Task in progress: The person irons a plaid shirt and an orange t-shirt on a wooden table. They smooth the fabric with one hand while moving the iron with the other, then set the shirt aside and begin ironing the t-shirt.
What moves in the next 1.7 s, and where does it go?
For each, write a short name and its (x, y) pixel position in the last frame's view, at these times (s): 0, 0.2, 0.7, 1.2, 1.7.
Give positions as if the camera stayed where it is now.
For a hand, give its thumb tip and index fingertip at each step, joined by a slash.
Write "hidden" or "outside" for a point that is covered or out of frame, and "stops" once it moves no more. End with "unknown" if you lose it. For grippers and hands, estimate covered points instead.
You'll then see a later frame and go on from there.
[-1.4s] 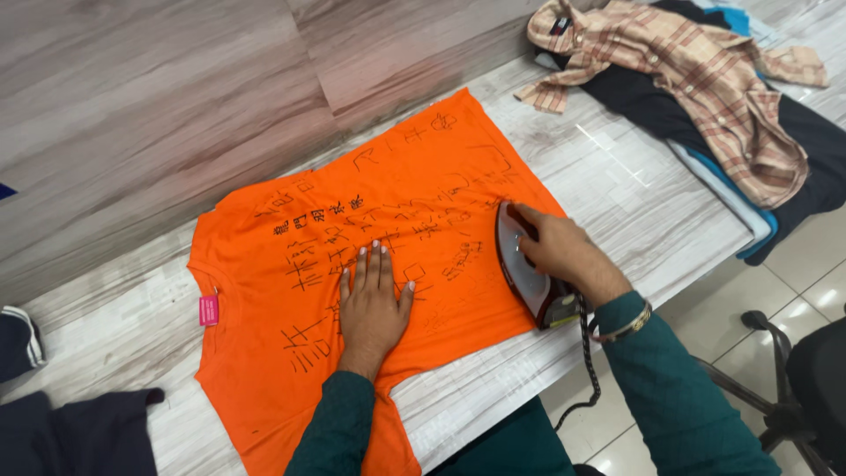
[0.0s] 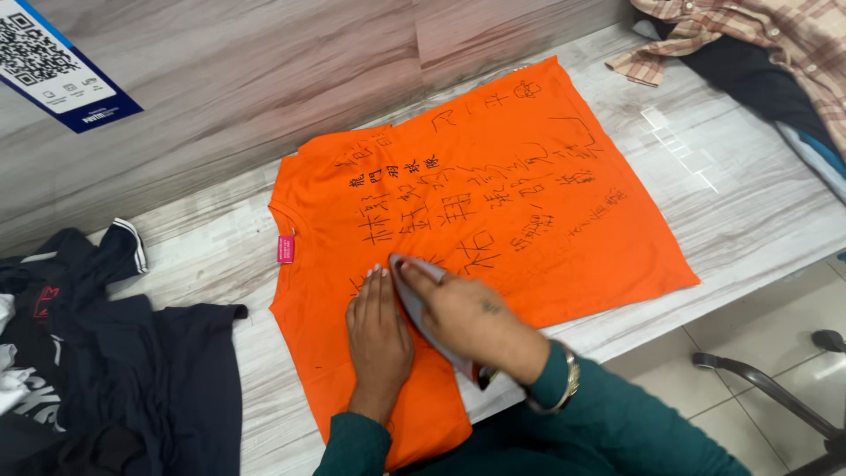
maroon and grey clothes iron: (440, 321) (442, 331) (505, 310) (541, 289) (584, 283)
right hand: (427, 305)/(410, 259) (429, 313)/(411, 271) (495, 285)/(481, 241) (536, 265)/(526, 221) (579, 257)/(570, 215)

